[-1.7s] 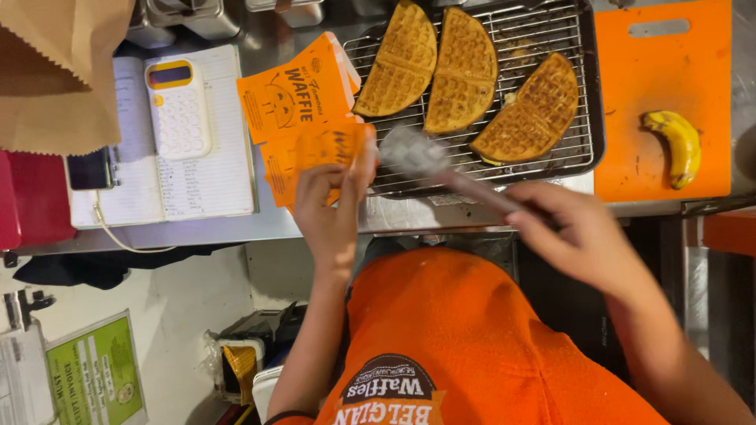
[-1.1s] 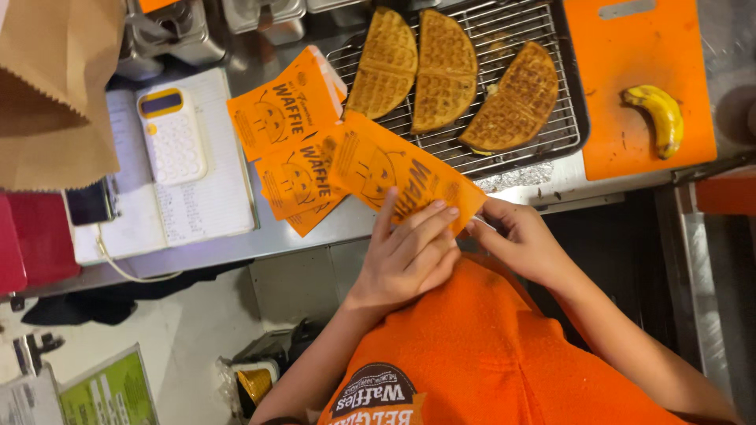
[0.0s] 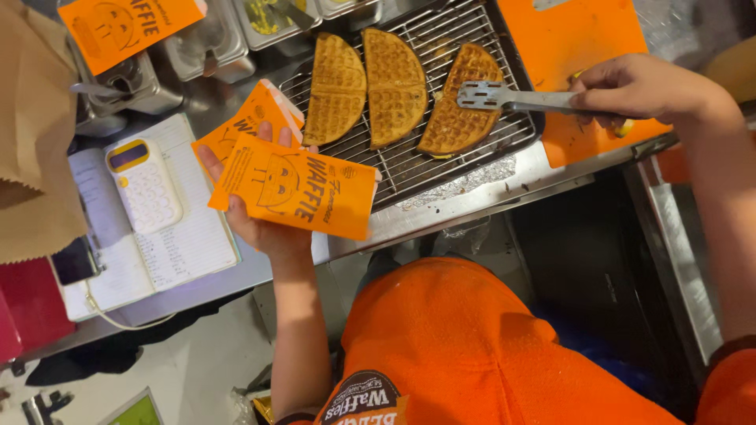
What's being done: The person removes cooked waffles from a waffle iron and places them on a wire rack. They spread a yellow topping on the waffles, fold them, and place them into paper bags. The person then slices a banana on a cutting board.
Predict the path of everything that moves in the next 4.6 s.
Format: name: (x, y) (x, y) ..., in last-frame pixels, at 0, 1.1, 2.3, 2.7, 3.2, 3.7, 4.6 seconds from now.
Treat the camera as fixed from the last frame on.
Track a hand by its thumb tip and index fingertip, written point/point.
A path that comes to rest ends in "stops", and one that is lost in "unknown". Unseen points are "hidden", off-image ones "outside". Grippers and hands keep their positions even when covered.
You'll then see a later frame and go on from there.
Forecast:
metal tongs: (537, 102) (456, 159) (444, 230) (422, 242) (192, 279) (79, 248) (505, 119)
darker folded waffle: (463, 102) (410, 93) (427, 186) (403, 194) (193, 214) hidden hidden
orange waffle sleeve: (298, 187) (294, 138) (362, 200) (326, 214) (91, 193) hidden hidden
orange waffle sleeve: (253, 212) (253, 212) (253, 212) (253, 212) (253, 212) (253, 212) (282, 207)
brown paper bag: (35, 136) (35, 136) (35, 136) (35, 136) (50, 157) (62, 174) (14, 160)
left hand: (226, 198)/(200, 149) (229, 180)/(197, 134) (308, 195)/(305, 155) (250, 209)/(238, 185) unknown
right hand: (578, 103)/(576, 117) (488, 187)/(478, 192) (463, 244)/(457, 234) (441, 251)/(433, 245) (193, 283)/(201, 283) (82, 258)/(109, 265) (531, 130)/(525, 145)

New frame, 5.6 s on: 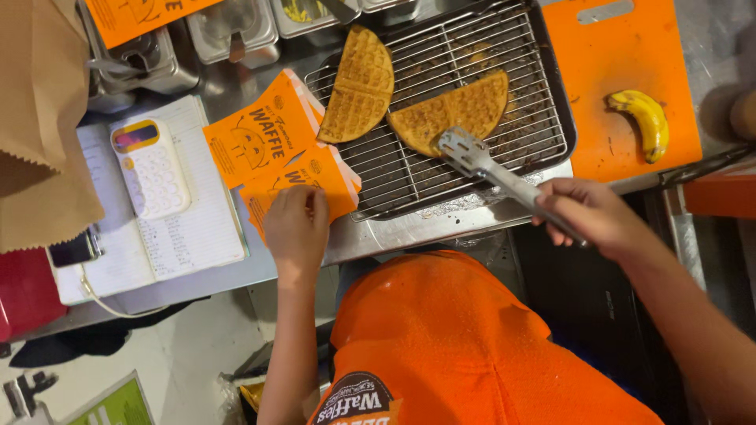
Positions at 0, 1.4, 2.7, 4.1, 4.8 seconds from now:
metal tongs: (510, 184) (462, 201) (495, 187) (452, 186) (452, 247)
golden folded waffle: (451, 116) (409, 154) (405, 152) (424, 143) (430, 200)
orange waffle sleeve: (310, 189) (292, 185) (317, 177) (355, 169) (368, 215)
left hand: (320, 191)/(314, 195) (347, 184)/(342, 188) (372, 174)/(365, 176) (417, 176)/(411, 177) (299, 211)/(303, 181)
right hand: (543, 198)/(539, 217) (500, 205)/(502, 220) (538, 185)/(537, 199) (473, 191)/(478, 200) (463, 236)/(459, 238)

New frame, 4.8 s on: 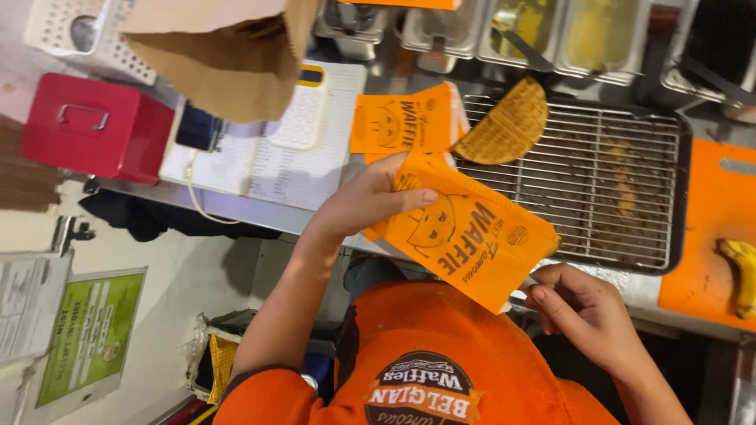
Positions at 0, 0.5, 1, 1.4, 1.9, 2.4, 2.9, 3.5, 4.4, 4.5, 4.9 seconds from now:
metal tongs: (522, 297) (334, 213) (229, 71) (235, 83) (416, 227) (591, 175) (571, 196) (571, 222) (538, 245) (528, 245) (525, 263)
golden folded waffle: (550, 243) (362, 171) hidden hidden hidden hidden hidden hidden hidden hidden hidden
golden folded waffle: (508, 124) (508, 124) (508, 124) (508, 124) (508, 124) (504, 126) (544, 146) (551, 169) (538, 192) (540, 187) (548, 193)
orange waffle sleeve: (468, 231) (283, 126) (266, 4) hidden hidden hidden hidden hidden hidden hidden hidden
orange waffle sleeve: (398, 197) (398, 197) (398, 197) (398, 197) (398, 197) (416, 190) (392, 199) (401, 195) (433, 176) (442, 192) (491, 194)
brown paper bag: (224, 50) (252, 52) (286, 55) (267, 43) (248, 34) stops
right hand: (539, 293)/(532, 294) (349, 209)/(349, 223) (255, 48)/(259, 70) (262, 24)/(267, 50) (445, 272)/(443, 273) (621, 178)/(612, 197) (606, 227)/(602, 236) (602, 257)/(593, 262) (565, 290)/(562, 288) (549, 288)/(547, 287) (536, 289)/(530, 290)

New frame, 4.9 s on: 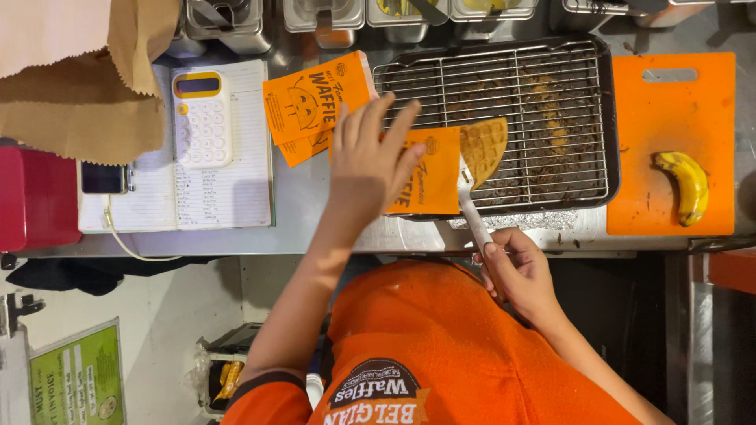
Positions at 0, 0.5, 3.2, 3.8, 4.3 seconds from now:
metal tongs: (475, 224) (465, 246) (482, 135) stops
golden folded waffle: (475, 151) (443, 197) hidden hidden hidden
orange waffle sleeve: (408, 171) (368, 205) hidden hidden hidden
brown paper bag: (80, 71) (80, 71) (59, 74) (93, 15) outside
left hand: (425, 149)/(409, 119) (427, 176)/(420, 166) outside (140, 158)/(97, 120) outside
right hand: (490, 248)/(486, 249) (481, 262)/(484, 262) outside (213, 120)/(226, 110) (116, 21)/(101, 29)

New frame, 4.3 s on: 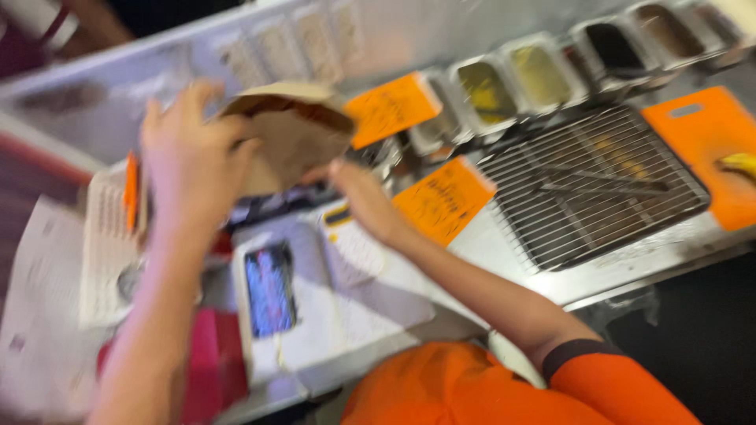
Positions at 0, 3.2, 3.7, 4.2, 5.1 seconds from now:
right hand: (334, 171)/(312, 183) outside unknown

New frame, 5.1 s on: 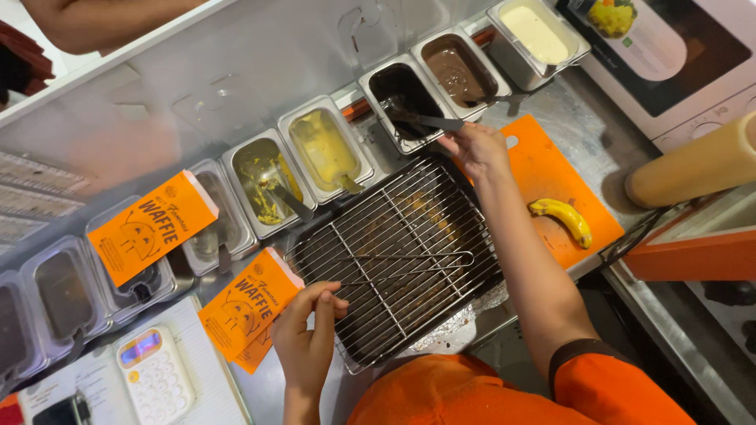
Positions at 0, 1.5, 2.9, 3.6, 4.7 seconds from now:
stack of orange waffle sleeves: (250, 307) (342, 363) (331, 349) stops
orange waffle sleeve: (151, 227) (151, 227) (172, 209) (266, 301) (284, 302)
left hand: (326, 292)/(332, 286) (332, 340)/(320, 326) (180, 248)/(174, 192) (277, 323)/(270, 289) (391, 345)/(399, 318)
right hand: (457, 123)/(453, 123) (367, 338)/(378, 324) (399, 362)/(393, 317) (407, 345)/(404, 315) (475, 336)/(483, 327)

